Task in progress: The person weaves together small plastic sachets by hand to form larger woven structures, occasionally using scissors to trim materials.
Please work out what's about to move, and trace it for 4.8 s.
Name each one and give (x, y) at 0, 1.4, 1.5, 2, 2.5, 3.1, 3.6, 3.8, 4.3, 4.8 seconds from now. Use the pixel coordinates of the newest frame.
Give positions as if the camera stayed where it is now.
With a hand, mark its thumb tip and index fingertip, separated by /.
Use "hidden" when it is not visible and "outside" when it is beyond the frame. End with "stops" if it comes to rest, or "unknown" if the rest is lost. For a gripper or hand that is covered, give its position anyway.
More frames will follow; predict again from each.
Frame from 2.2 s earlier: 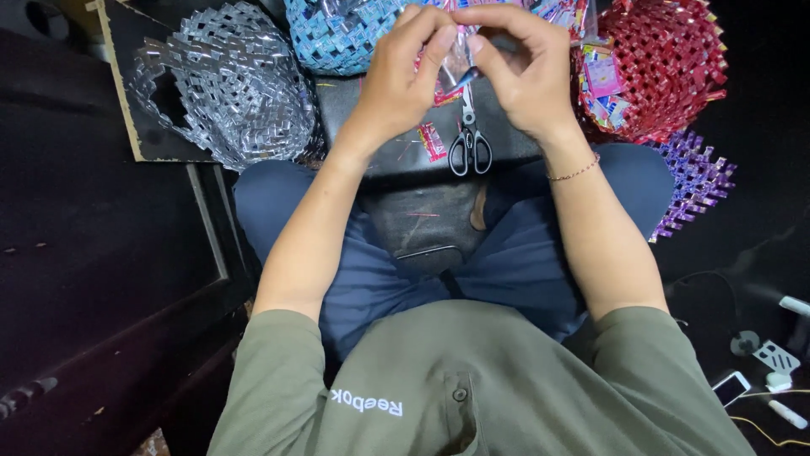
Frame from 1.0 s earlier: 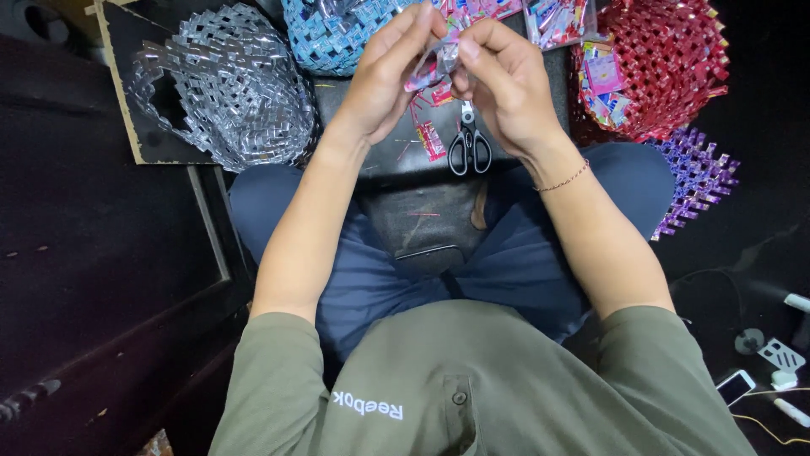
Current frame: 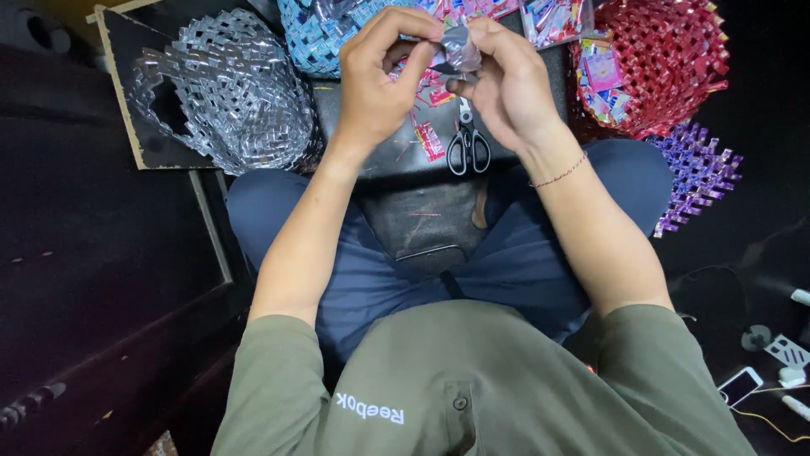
small silver and pink plastic sachet: (457, 49) (431, 43) (431, 41) (432, 53) (432, 43) (451, 31) (448, 23) stops
left hand: (427, 38)/(439, 38) (403, 38)/(420, 15) (398, 37)/(417, 17) (400, 52)/(421, 21) (419, 70)/(415, 18) (435, 53)/(448, 18) (428, 31)/(430, 5) (435, 39)/outside (425, 36)/(423, 12) (424, 35)/(432, 15)
right hand: (475, 35)/(481, 54) (441, 66)/(446, 27) (443, 66)/(452, 29) (432, 88)/(441, 49) (461, 62)/(441, 23) (470, 36)/(478, 16) (458, 42)/outside (448, 26)/(460, 14) (452, 26)/(467, 19) (467, 9)/(469, 7)

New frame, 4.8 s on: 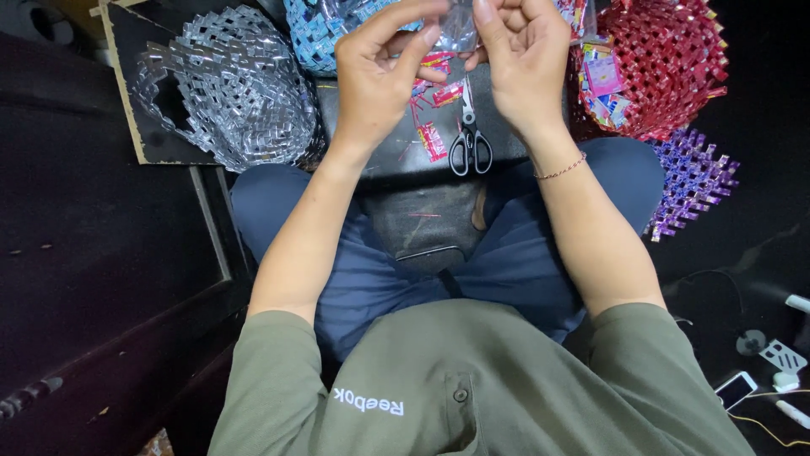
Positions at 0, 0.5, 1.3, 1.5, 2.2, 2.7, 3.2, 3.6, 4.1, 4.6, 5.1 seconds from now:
left hand: (435, 31)/(443, 11) (446, 40)/(439, 2) (435, 38)/(434, 23) (431, 35)/(429, 26) (439, 39)/(431, 32) (438, 29)/(439, 25) (454, 57)/outside (453, 51)/outside (459, 49)/outside (444, 42)/outside (427, 38)/outside
right hand: (478, 7)/(479, 4) (467, 18)/(477, 9) (464, 23)/(476, 16) (463, 30)/(474, 14) (473, 18)/(473, 18) (453, 34)/(459, 21) (469, 21)/(486, 20) (462, 46)/(472, 6) (478, 29)/(463, 11) (466, 25)/(462, 4) (461, 35)/(465, 13)

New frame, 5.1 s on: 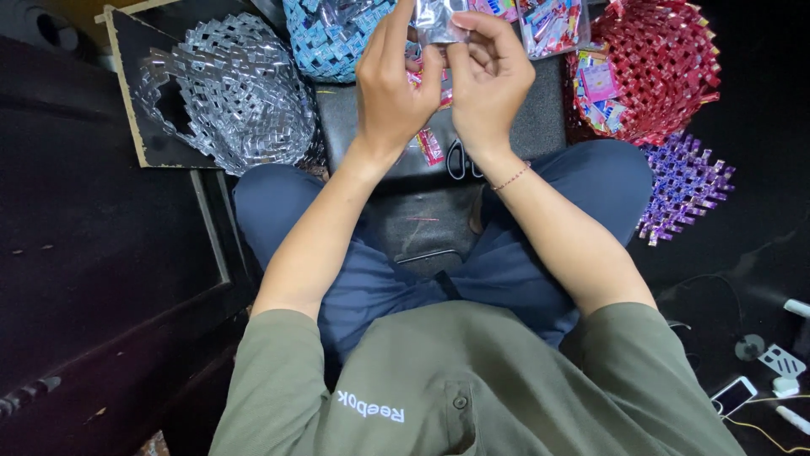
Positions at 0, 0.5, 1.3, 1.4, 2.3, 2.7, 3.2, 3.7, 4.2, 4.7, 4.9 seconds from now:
small silver and pink plastic sachet: (440, 19) (435, 20) (401, 32) (399, 29) (410, 16) (415, 15) (424, 15) (427, 25) stops
left hand: (423, 44)/outside (416, 25)/outside (372, 43)/(377, 19) (383, 42)/(368, 20) (385, 27)/(387, 2) (394, 20)/(384, 1) (401, 24)/outside (403, 34)/(405, 7) (405, 39)/(402, 2) (409, 36)/(407, 4) (410, 33)/outside
right hand: (456, 41)/(458, 20) (453, 34)/(466, 9) (428, 39)/(421, 15) (428, 43)/(417, 15) (430, 21)/(427, 8) (427, 17)/outside (445, 25)/(435, 4) (445, 34)/(445, 9) (447, 25)/outside (452, 26)/(445, 9) (458, 28)/(446, 1)

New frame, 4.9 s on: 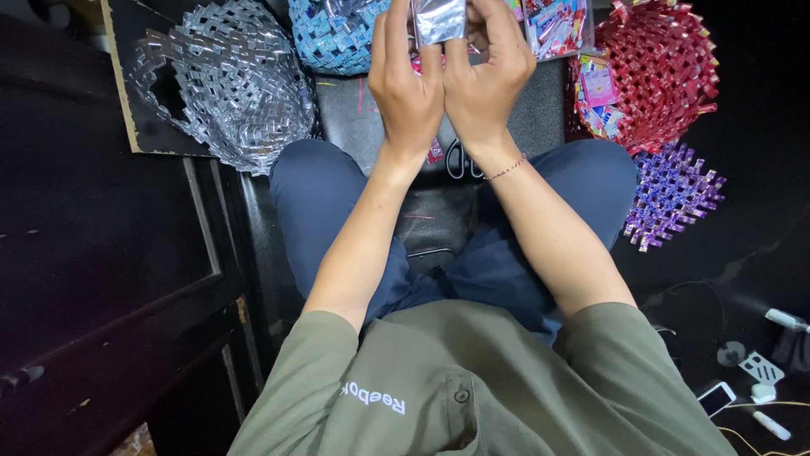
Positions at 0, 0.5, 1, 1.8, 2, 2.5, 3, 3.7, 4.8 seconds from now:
small silver and pink plastic sachet: (439, 19) (441, 23) (441, 38) (428, 70) (422, 79) (443, 82) (441, 58) (447, 45) (445, 49)
left hand: (420, 29)/outside (421, 29)/(431, 2) (435, 62)/(430, 29) (427, 91)/(418, 65) (418, 100)/(412, 74) (422, 66)/(418, 94) (410, 44)/(431, 45) (416, 39)/(434, 43) (426, 39)/(435, 49)
right hand: (468, 27)/outside (446, 25)/(445, 5) (444, 50)/(454, 31) (420, 86)/(437, 65) (408, 111)/(430, 77) (471, 66)/(454, 72) (455, 45)/(450, 57) (465, 27)/(457, 38) (463, 48)/(445, 26)

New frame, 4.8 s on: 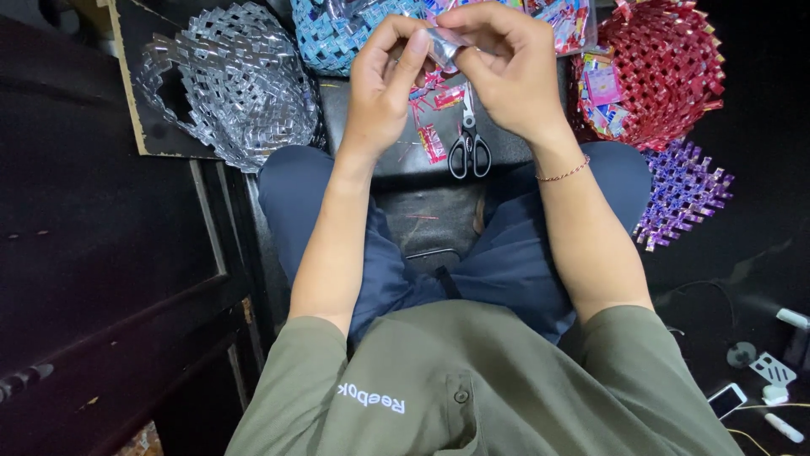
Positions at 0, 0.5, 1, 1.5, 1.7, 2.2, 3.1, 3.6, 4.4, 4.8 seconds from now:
small silver and pink plastic sachet: (443, 48) (446, 54) (448, 53) (448, 54) (446, 46) (450, 54) (436, 90) (431, 94) (436, 47) (437, 41)
left hand: (423, 38)/(433, 47) (423, 41)/(431, 55) (428, 44)/(439, 47) (426, 45)/(429, 58) (421, 43)/(433, 52) (432, 60)/(429, 64) (421, 70)/(418, 81) (420, 71)/(423, 42) (409, 41)/(401, 49) (429, 61)/(418, 63)
right hand: (461, 47)/(442, 25) (463, 47)/(447, 28) (450, 36)/(453, 26) (460, 46)/(443, 33) (460, 45)/(448, 26) (456, 59)/(443, 25) (449, 93)/(449, 81) (446, 89)/(442, 81) (426, 77)/(432, 57) (430, 70)/(434, 59)

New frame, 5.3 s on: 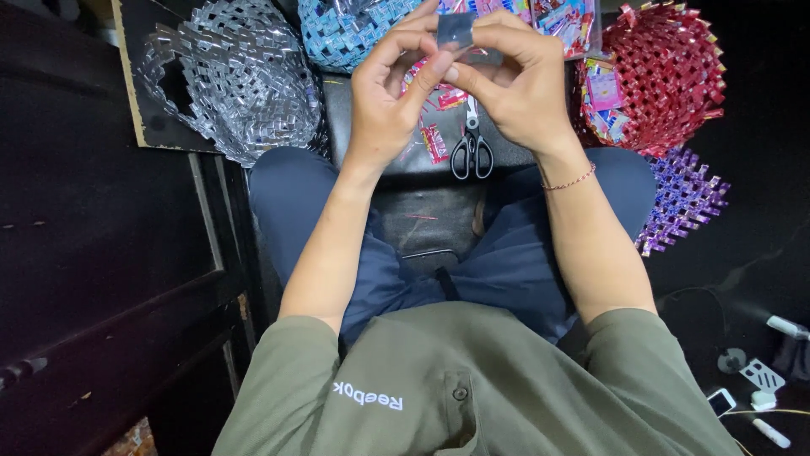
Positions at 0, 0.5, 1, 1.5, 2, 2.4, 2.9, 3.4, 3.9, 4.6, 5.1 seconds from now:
small silver and pink plastic sachet: (456, 33) (450, 33) (450, 33) (454, 33) (455, 37) (453, 40) (449, 35) (452, 41) (438, 33) stops
left hand: (445, 59)/(439, 57) (438, 54)/(437, 58) (438, 56)/(435, 59) (442, 58)/(438, 64) (447, 59)/(443, 62) (442, 62)/(440, 64) (436, 56)/(432, 59) (447, 54)/(450, 49) (430, 48)/(426, 54) (429, 45)/(425, 49) (430, 57)/(418, 51)
right hand: (441, 69)/(447, 43) (445, 67)/(443, 49) (446, 67)/(457, 48) (447, 64)/(447, 48) (445, 67)/(454, 52) (440, 71)/(452, 56) (446, 66)/(451, 49) (438, 67)/(460, 59) (434, 64)/(449, 59) (434, 58)/(456, 62) (431, 66)/(442, 67)

